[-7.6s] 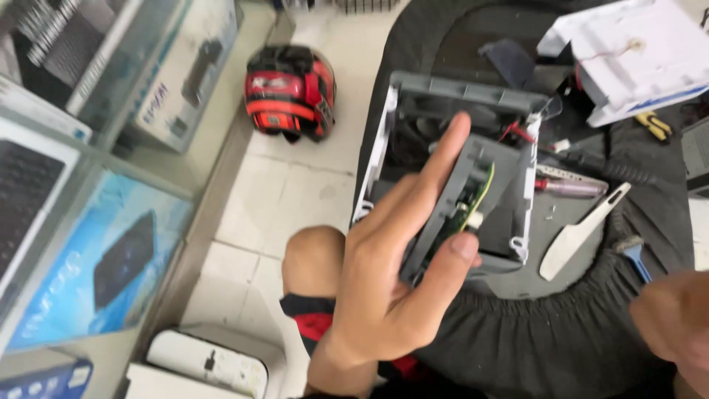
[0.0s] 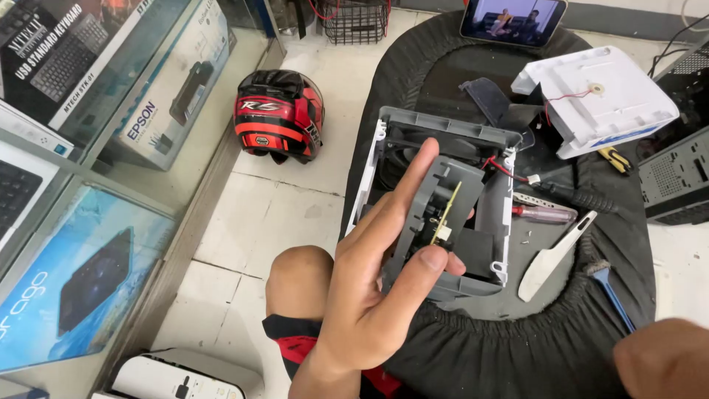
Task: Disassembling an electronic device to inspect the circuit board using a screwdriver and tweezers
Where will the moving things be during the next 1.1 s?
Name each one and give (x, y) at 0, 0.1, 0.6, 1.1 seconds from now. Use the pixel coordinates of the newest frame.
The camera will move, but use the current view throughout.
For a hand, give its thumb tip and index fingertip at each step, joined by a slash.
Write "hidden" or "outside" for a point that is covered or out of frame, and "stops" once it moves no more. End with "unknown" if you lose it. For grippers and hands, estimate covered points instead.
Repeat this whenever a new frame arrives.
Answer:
gray plastic panel with small circuit board: (436, 219) (432, 223) (461, 222) (429, 203)
red-collared screwdriver: hidden hidden (606, 272) (635, 259)
left hand: (437, 245)/(429, 158) (435, 247)/(426, 161) (467, 246)/(455, 154) (436, 230)/(417, 151)
right hand: outside/(690, 394) (643, 393)/(671, 369) (545, 300)/(539, 244) (627, 286)/(609, 239)

